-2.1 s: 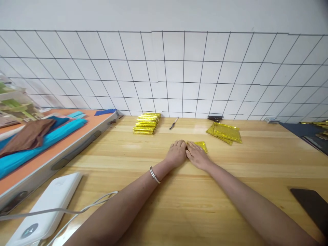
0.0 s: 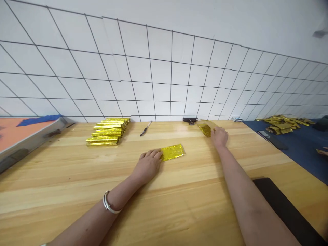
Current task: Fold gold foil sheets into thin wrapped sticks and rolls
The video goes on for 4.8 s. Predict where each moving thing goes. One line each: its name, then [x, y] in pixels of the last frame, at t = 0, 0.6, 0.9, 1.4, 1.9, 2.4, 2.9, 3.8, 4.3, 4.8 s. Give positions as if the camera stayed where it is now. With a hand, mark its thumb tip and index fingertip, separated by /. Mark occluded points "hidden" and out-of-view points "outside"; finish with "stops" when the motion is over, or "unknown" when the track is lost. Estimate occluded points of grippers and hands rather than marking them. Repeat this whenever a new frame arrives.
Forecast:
folded gold foil sheet: [171, 152] [171, 153] [178, 149] [164, 154] [167, 151] [167, 152] [166, 152] [165, 152] stops
left hand: [161, 159]/[164, 154] [161, 159]/[164, 154] [161, 159]/[163, 154] [160, 164]/[162, 152] [163, 171]/[165, 159] [163, 172]/[164, 167] [161, 175]/[163, 165] [158, 175]/[161, 163] [157, 173]/[155, 169] [157, 174]/[157, 165]
right hand: [212, 130]/[213, 131] [198, 132]/[198, 131] [158, 154]/[159, 146] [169, 158]/[169, 147] [166, 169]/[165, 158] [163, 172]/[165, 159] [170, 169]/[168, 160] [183, 163]/[180, 157] [181, 165]/[179, 161] [182, 164]/[179, 160]

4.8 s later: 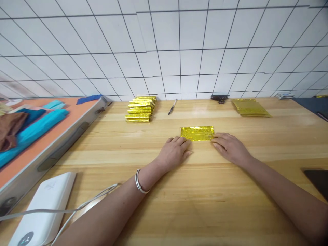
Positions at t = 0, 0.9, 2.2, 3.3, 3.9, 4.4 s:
left hand: [192, 152]/[191, 144] [191, 151]/[190, 146] [193, 147]/[197, 138] [190, 154]/[194, 141] [181, 149]/[186, 142] [187, 142]/[189, 136]
right hand: [216, 145]/[212, 142] [209, 143]/[204, 136] [200, 139]/[200, 126] [206, 150]/[200, 140] [221, 145]/[212, 140] [215, 136]/[207, 132]

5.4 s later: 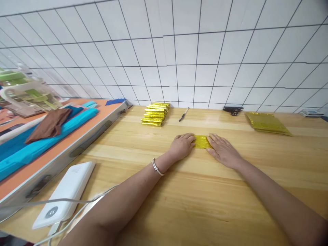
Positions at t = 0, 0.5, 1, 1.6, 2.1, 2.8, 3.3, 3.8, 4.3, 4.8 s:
folded gold foil sheet: [202, 141] [203, 142] [205, 141] [205, 141] [206, 144] [205, 147] [205, 147] [207, 150] stops
left hand: [195, 143]/[197, 139] [194, 146]/[195, 135] [193, 147]/[194, 132] [193, 148]/[194, 130] [192, 147]/[197, 138] [190, 153]/[193, 154] [192, 155]/[192, 155] [191, 152]/[189, 156] [192, 151]/[188, 152] [195, 157]/[202, 151]
right hand: [209, 150]/[208, 137] [217, 145]/[215, 135] [216, 146]/[219, 131] [219, 143]/[221, 129] [218, 147]/[218, 145] [226, 153]/[220, 154] [224, 155]/[222, 156] [222, 155]/[227, 159] [221, 155]/[223, 156] [221, 158]/[218, 150]

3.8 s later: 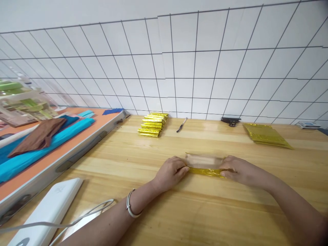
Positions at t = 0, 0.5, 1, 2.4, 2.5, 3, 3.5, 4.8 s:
left hand: [188, 167]/[187, 172] [189, 166]/[186, 167] [193, 173]/[201, 166] [191, 176]/[192, 177] [190, 177]/[191, 181] [188, 169]/[189, 172] [189, 165]/[186, 166] [201, 194]/[203, 182]
right hand: [222, 172]/[227, 177] [221, 170]/[222, 172] [221, 174]/[218, 165] [222, 176]/[219, 176] [223, 177]/[218, 179] [219, 172]/[225, 181] [217, 167]/[220, 170] [222, 171]/[211, 165]

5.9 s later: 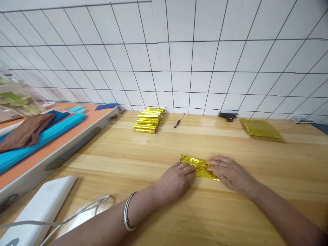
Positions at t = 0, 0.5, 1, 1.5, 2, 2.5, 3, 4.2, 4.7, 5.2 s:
left hand: [193, 181]/[197, 178] [193, 181]/[198, 177] [194, 179]/[197, 178] [193, 182]/[202, 176] [195, 183]/[199, 174] [197, 186]/[197, 180] [196, 185]/[201, 171] [188, 170]/[196, 161] [192, 171]/[199, 164] [192, 172]/[201, 163]
right hand: [217, 173]/[208, 170] [214, 174]/[206, 167] [213, 173]/[205, 166] [214, 173]/[206, 166] [214, 177]/[207, 167] [218, 166]/[211, 157] [222, 163]/[217, 158] [206, 182]/[202, 179] stops

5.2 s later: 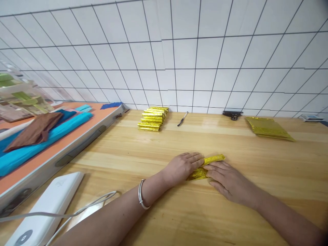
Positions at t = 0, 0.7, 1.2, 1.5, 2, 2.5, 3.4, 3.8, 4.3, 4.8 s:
folded gold foil sheet: [203, 167] [207, 167] [211, 169] [211, 169] [214, 170] [202, 174] [199, 174] stops
left hand: [198, 170]/[206, 161] [200, 175]/[206, 164] [202, 176]/[209, 166] [202, 180]/[209, 165] [201, 178]/[209, 167] [204, 180]/[201, 165] [201, 184]/[201, 159] [200, 178]/[198, 166] [197, 176]/[195, 164] [197, 179]/[194, 166]
right hand: [213, 182]/[206, 176] [216, 176]/[208, 176] [221, 173]/[215, 168] [222, 174]/[218, 171] [221, 164]/[214, 157] [215, 188]/[211, 180] [200, 174]/[198, 153] [200, 174]/[198, 153] [202, 171]/[197, 158] [199, 174]/[195, 158]

